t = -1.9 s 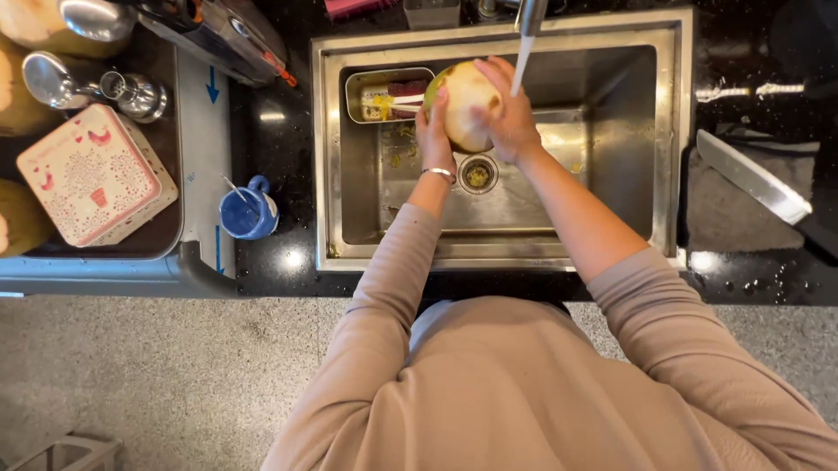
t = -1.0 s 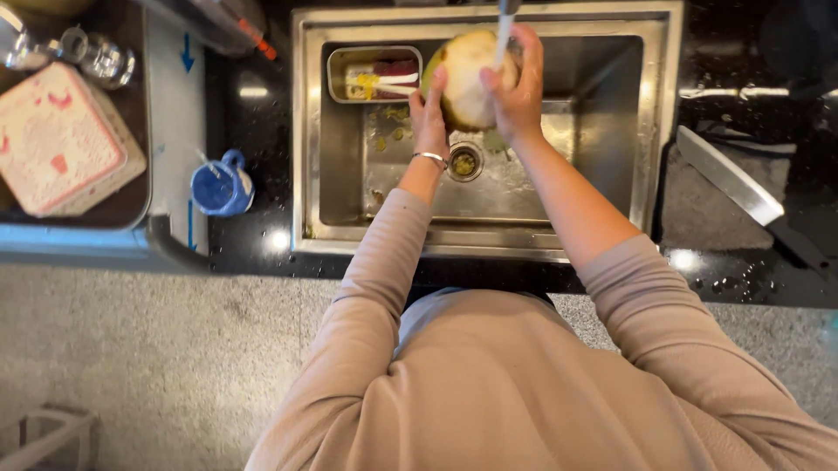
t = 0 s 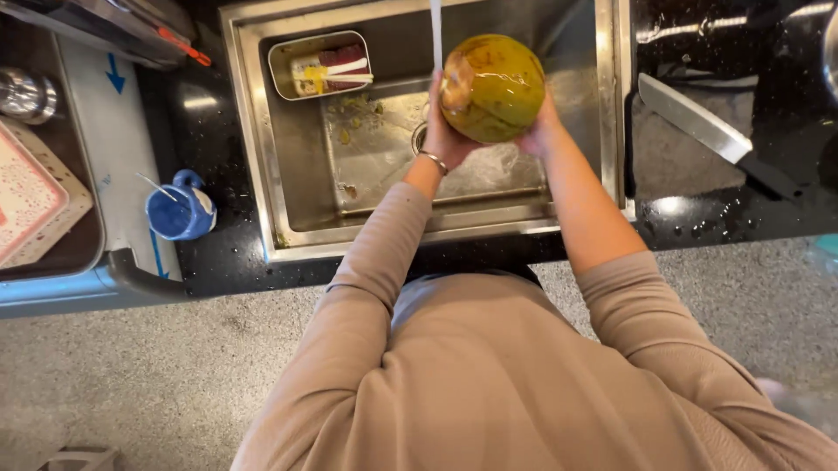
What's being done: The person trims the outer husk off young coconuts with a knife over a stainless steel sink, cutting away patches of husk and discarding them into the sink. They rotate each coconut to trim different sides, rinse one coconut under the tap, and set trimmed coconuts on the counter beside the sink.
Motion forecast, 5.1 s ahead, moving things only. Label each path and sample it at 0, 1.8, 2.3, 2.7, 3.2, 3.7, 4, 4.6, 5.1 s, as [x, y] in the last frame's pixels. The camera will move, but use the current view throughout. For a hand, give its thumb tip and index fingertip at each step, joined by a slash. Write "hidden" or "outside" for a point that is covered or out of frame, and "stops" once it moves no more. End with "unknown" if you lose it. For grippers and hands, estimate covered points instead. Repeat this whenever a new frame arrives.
young coconut with white trimmed top: [492, 88] [481, 132] [591, 151] [529, 161] [463, 168] [445, 165] [433, 162] stops
large knife with black handle: [715, 136] hidden [794, 174] [693, 200] [548, 210] [496, 192] [471, 212] [483, 218] [537, 192]
left hand: [429, 76]/[482, 75] [431, 134]/[473, 120] [536, 161]/[575, 145] [490, 180]/[512, 156] [420, 197]/[445, 166] [396, 192]/[428, 162] [384, 186]/[417, 155] [390, 187]/[425, 158] [382, 194]/[415, 160]

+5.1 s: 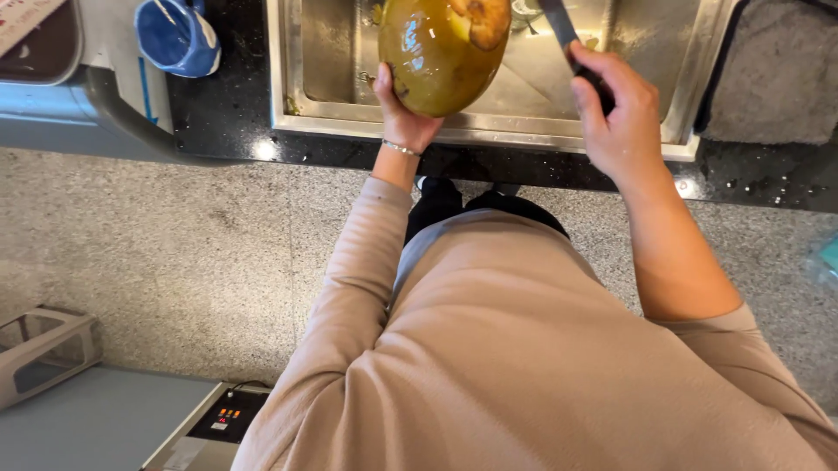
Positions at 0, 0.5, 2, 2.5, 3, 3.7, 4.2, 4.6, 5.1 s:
young coconut with white trimmed top: [443, 50] [455, 52] [462, 51] [454, 53] [407, 22] outside outside outside outside
large knife with black handle: [568, 39] [517, 48] [534, 54] [583, 12] outside [642, 66] [758, 59] [747, 49] [747, 49]
left hand: [377, 68]/[423, 39] [393, 67]/[438, 40] [394, 63]/[443, 36] [373, 65]/[421, 32] [346, 44]/[397, 15] outside outside outside outside
right hand: [574, 81]/[576, 50] [547, 104]/[547, 73] [563, 105]/[559, 75] [582, 43]/[583, 13] [538, 6]/outside [649, 116]/[674, 110] [779, 119]/[806, 104] outside outside

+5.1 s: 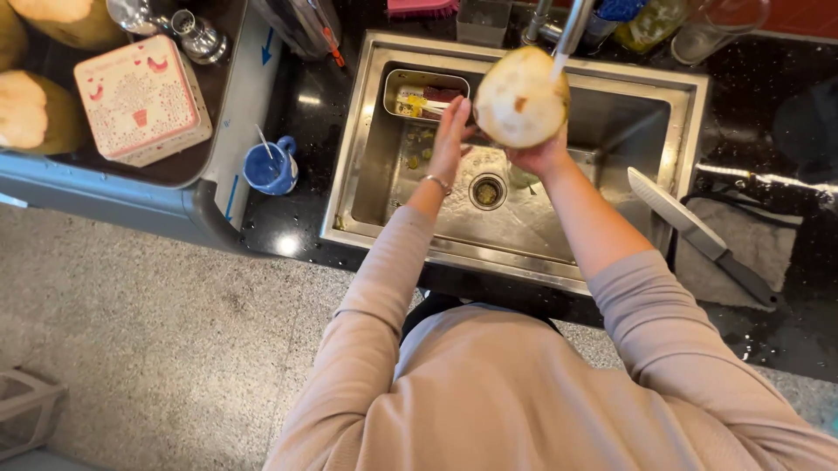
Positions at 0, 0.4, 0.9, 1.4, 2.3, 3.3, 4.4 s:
young coconut with white trimmed top: [521, 98] [527, 132] [488, 151] [309, 170] [204, 198] [170, 204] [170, 204]
left hand: [468, 107]/[466, 95] [471, 122]/[485, 123] [456, 191]/[416, 137] [216, 207]/[202, 197] [56, 244]/[87, 233] [459, 140]/[460, 119] [557, 160]/[545, 161]
right hand: [557, 88]/[512, 83] [555, 131]/[525, 126] [483, 180]/[491, 153] [258, 250]/[262, 169] [102, 253]/[109, 201] [498, 174]/[487, 179] [612, 276]/[620, 254]

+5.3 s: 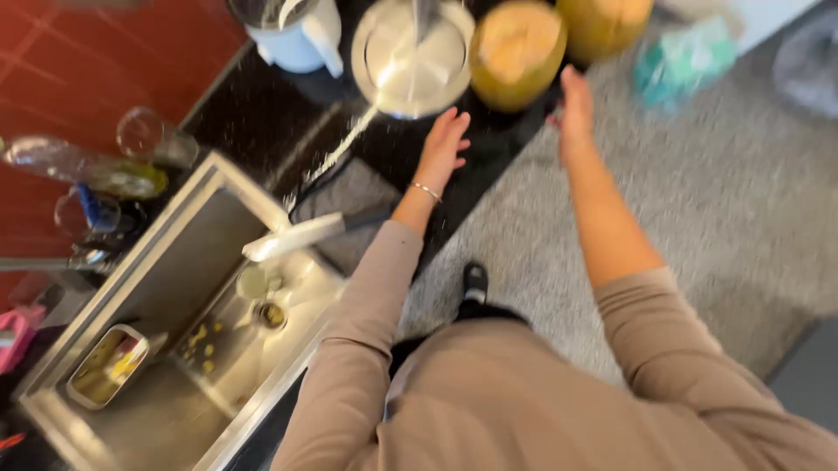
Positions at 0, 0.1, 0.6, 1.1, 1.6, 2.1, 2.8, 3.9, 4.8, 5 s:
young coconut with tan trimmed top: [517, 54] [527, 65] [521, 82] [406, 150] [227, 349] [171, 388] [190, 303] [206, 289] [165, 347] [140, 382]
left hand: [466, 118]/[457, 108] [500, 92]/[476, 82] [528, 117]/[463, 84] [328, 236]/[313, 207] [186, 411]/[210, 361] [127, 459]/[141, 401] [120, 348]/[169, 303] [160, 320]/[132, 321] [142, 391]/[127, 391] [145, 410]/[72, 444]
right hand: [570, 74]/[564, 71] [562, 65]/[565, 62] [551, 105]/[562, 79] [456, 151]/[408, 139] [209, 343]/[204, 314] [116, 312]/[54, 282] [167, 317]/[181, 311] [199, 299]/[208, 285] [123, 325]/[137, 337] [104, 353]/[133, 375]

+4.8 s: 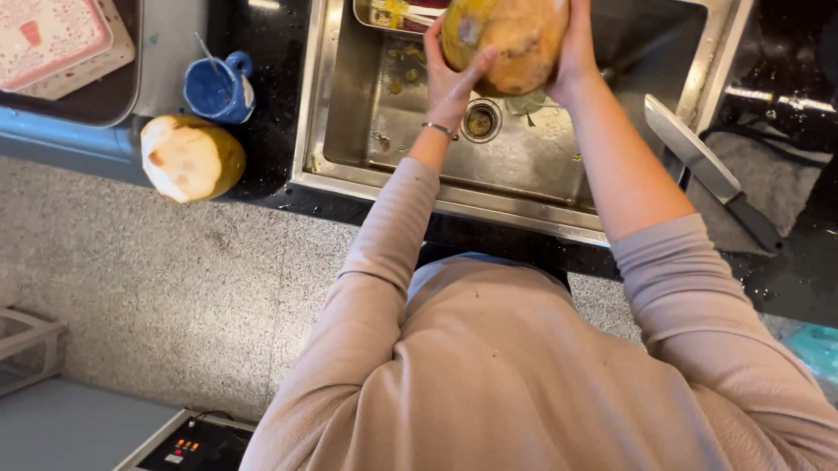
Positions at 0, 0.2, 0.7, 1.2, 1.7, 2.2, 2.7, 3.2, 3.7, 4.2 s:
young coconut with tan trimmed top: [505, 39] [480, 37] [568, 74] [590, 67] [550, 42] [541, 33] [590, 51] [486, 53] [510, 55] [495, 63]
left hand: [488, 52]/[446, 16] [494, 77]/[431, 3] [523, 33]/[552, 38] [578, 17]/[580, 12] [533, 32]/outside [522, 8]/outside [515, 20]/[559, 67] [416, 41]/[431, 4] [454, 46]/[485, 37] [452, 73]/[455, 51]
right hand: outside outside/[480, 20] [610, 86]/[618, 30] [643, 75]/[626, 54] [558, 53]/outside [566, 46]/outside [628, 76]/[665, 11] outside/[502, 21] outside [558, 19]/[552, 29]

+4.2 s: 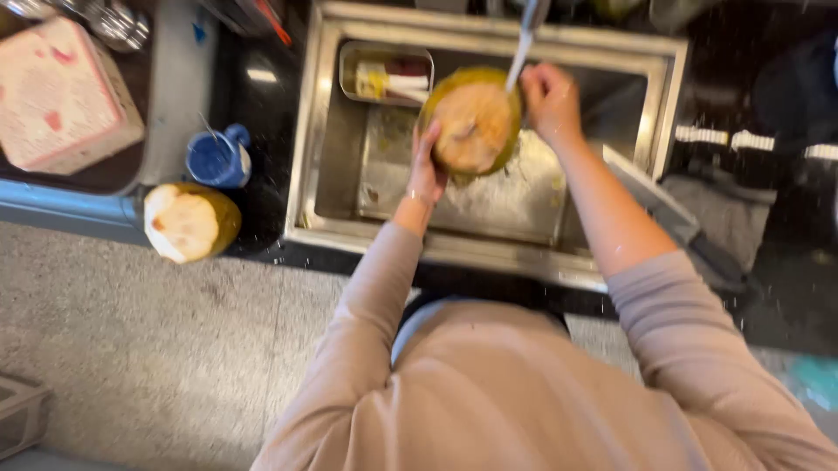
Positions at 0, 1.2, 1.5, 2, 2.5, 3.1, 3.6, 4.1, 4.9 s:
young coconut with tan trimmed top: [471, 122] [415, 143] [434, 140] [480, 138] [569, 154] [694, 209] [740, 244] [723, 242] [712, 231]
large knife with black handle: [674, 218] [674, 218] [674, 218] [688, 171] [727, 235] [737, 271] [742, 281] [741, 253] [707, 243]
left hand: [433, 132]/[436, 113] [385, 152]/[372, 138] [402, 138]/[412, 126] [453, 133]/[461, 125] [560, 159]/[540, 110] [732, 208]/[694, 153] [743, 259]/[760, 204] [727, 254]/[745, 211] [720, 244]/[732, 208]
right hand: [524, 84]/[520, 91] [505, 92]/[505, 75] [500, 189]/[509, 189] [704, 207]/[732, 196] [704, 257]/[706, 255] [720, 285]/[706, 277] [717, 300]/[723, 292] [722, 288]/[735, 288] [699, 296]/[711, 294]

